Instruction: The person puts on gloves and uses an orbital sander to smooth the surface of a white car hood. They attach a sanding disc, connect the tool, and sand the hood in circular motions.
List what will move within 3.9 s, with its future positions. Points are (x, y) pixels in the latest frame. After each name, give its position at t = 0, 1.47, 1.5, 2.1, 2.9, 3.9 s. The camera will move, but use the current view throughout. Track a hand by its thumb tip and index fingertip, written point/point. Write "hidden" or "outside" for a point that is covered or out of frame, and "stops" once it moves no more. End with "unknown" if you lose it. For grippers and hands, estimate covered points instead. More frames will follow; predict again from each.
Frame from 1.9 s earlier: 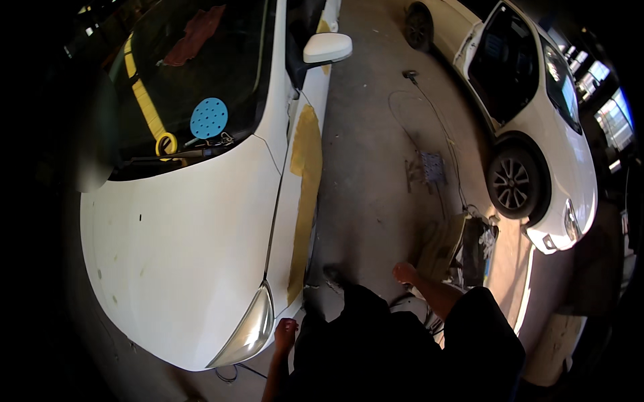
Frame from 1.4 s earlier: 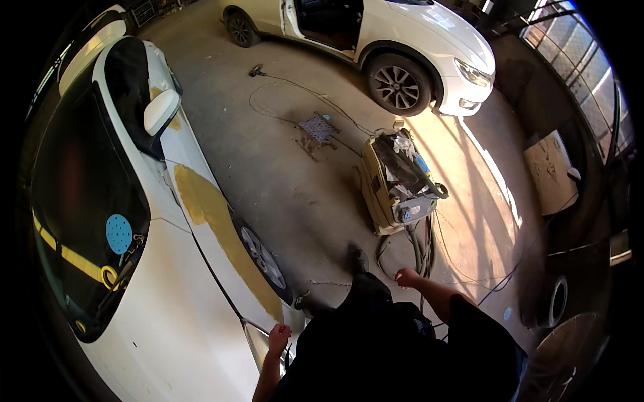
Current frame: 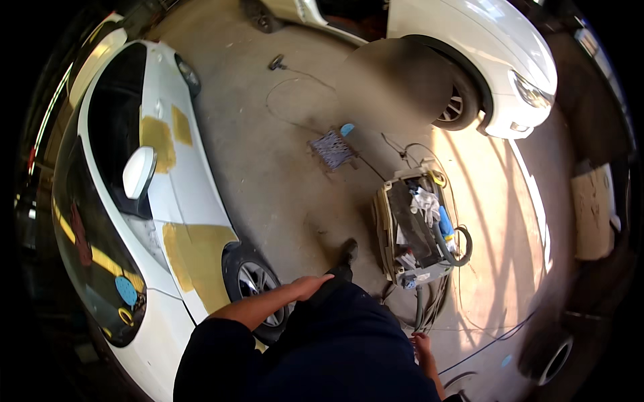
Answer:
grey-white dust mask: hidden (374, 240) (383, 243) (410, 278) (397, 258) (422, 252)
left hand: (321, 291)/(332, 277) (363, 248)/(367, 250) (370, 251)/(374, 252) (410, 274)/(411, 269) (388, 239)/(382, 235) (345, 210)/(345, 214)
right hand: (415, 336)/(412, 334) (424, 283)/(421, 275) (423, 279)/(420, 268) (422, 281)/(431, 269) (439, 280)/(447, 270) (493, 280)/(496, 277)

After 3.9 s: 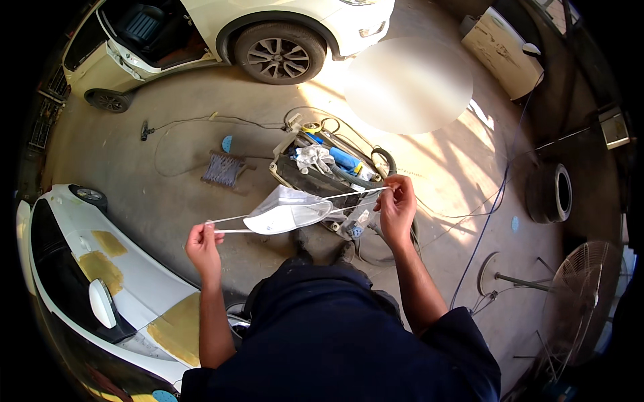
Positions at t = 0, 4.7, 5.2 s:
left hand: (211, 223)/(215, 225) (274, 285)/(273, 283) (267, 346)/(268, 346)

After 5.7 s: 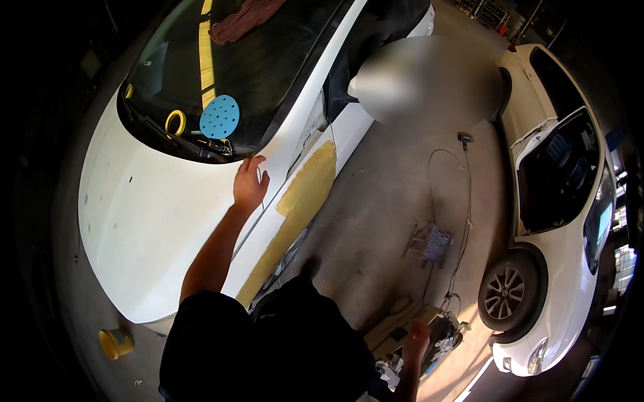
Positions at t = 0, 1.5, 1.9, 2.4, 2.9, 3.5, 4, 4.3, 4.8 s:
blue perforated sanding disc: (219, 117) (221, 110) (222, 110) (212, 109) (291, 95) (429, 354) (420, 395) (390, 398) (365, 371)
left hand: (265, 175)/(264, 160) (232, 125)/(221, 110) (229, 120)/(223, 112) (206, 117)/(204, 113) (273, 98)/(269, 91) (422, 330)/(421, 328) (446, 337)/(451, 336) (460, 327)/(462, 326) (442, 333)/(447, 319)
right hand: (413, 330)/(412, 324) (376, 317)/(375, 311) (373, 321)/(373, 314) (374, 320)/(373, 314) (374, 311)/(373, 304) (410, 353)/(416, 348) (403, 394)/(405, 392) (370, 398)/(368, 397) (345, 374)/(342, 371)

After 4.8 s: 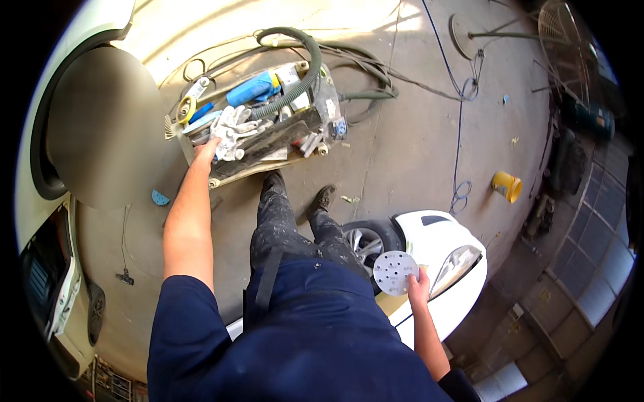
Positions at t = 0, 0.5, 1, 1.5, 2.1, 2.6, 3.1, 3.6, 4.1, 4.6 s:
blue perforated sanding disc: (395, 272) (396, 286) (459, 351) (441, 342) stops
white work glove with blue cuff: (230, 133) (239, 131) (365, 246) (403, 270) (447, 302) (446, 305) (445, 316) (453, 316) (460, 314) (460, 315)
white work glove with blue cuff: (236, 129) (248, 131) (366, 253) (402, 275) (451, 304) (450, 306) (449, 315) (467, 314) (452, 319) (452, 332)
left hand: (219, 139)/(202, 146) (231, 130)/(223, 125) (348, 233)/(344, 222) (382, 261)/(386, 251) (431, 290)/(430, 274) (418, 310)/(439, 305) (434, 304)/(436, 297) (452, 291)/(453, 286) (451, 302)/(455, 298) (458, 295)/(461, 289)
right hand: (410, 274)/(407, 269) (403, 288)/(402, 281) (449, 350)/(455, 348) (431, 331)/(436, 333) (414, 308)/(415, 290) (419, 296)/(417, 284) (434, 305)/(441, 289) (459, 305)/(473, 299) (450, 303)/(456, 293) (449, 313)/(451, 311)

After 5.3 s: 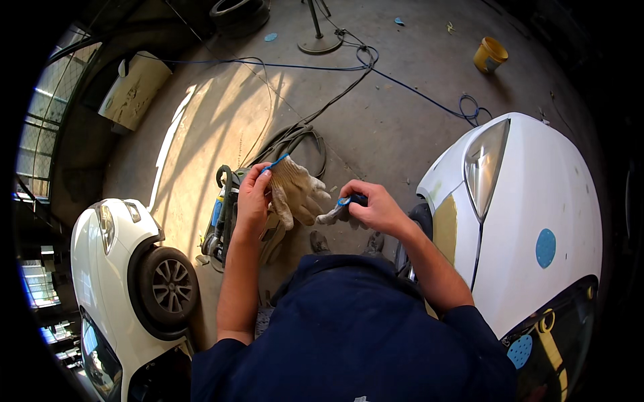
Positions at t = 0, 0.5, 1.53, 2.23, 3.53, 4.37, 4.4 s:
white work glove with blue cuff: (295, 191) (271, 190) (252, 181) (284, 200) (313, 207) hidden hidden
left hand: (268, 171)/(273, 166) (257, 179)/(261, 164) (223, 148)/(226, 150) (272, 180)/(280, 169) (333, 210)/(318, 209) (323, 205)/(321, 199) (325, 207)/(325, 202)
right hand: (354, 206)/(346, 201) (357, 204)/(352, 198) (361, 211)/(355, 205) (350, 217)/(343, 212) (333, 208)/(321, 198) (328, 213)/(320, 208) (330, 209)/(321, 206)

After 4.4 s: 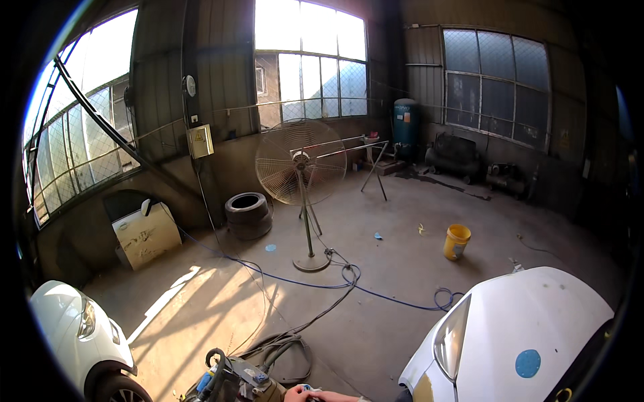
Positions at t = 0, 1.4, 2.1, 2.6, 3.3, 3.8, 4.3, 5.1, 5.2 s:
white work glove with blue cuff: hidden hidden hidden hidden hidden hidden (282, 379) (283, 393) (297, 401)
white work glove with blue cuff: hidden (310, 379) (329, 379) (335, 391) hidden hidden hidden hidden hidden
left hand: (311, 389)/(311, 386) (319, 390)/(310, 388) (332, 397)/outside outside outside/(336, 401) outside (285, 386)/(286, 372) (289, 385)/(290, 381) (299, 390)/(300, 385)
right hand: (316, 386)/(309, 385) (308, 376)/(300, 374) (312, 383)/(309, 380) (318, 390)/(316, 385) outside outside (337, 379)/(334, 381) (313, 378)/(311, 386) (306, 381)/(304, 393)

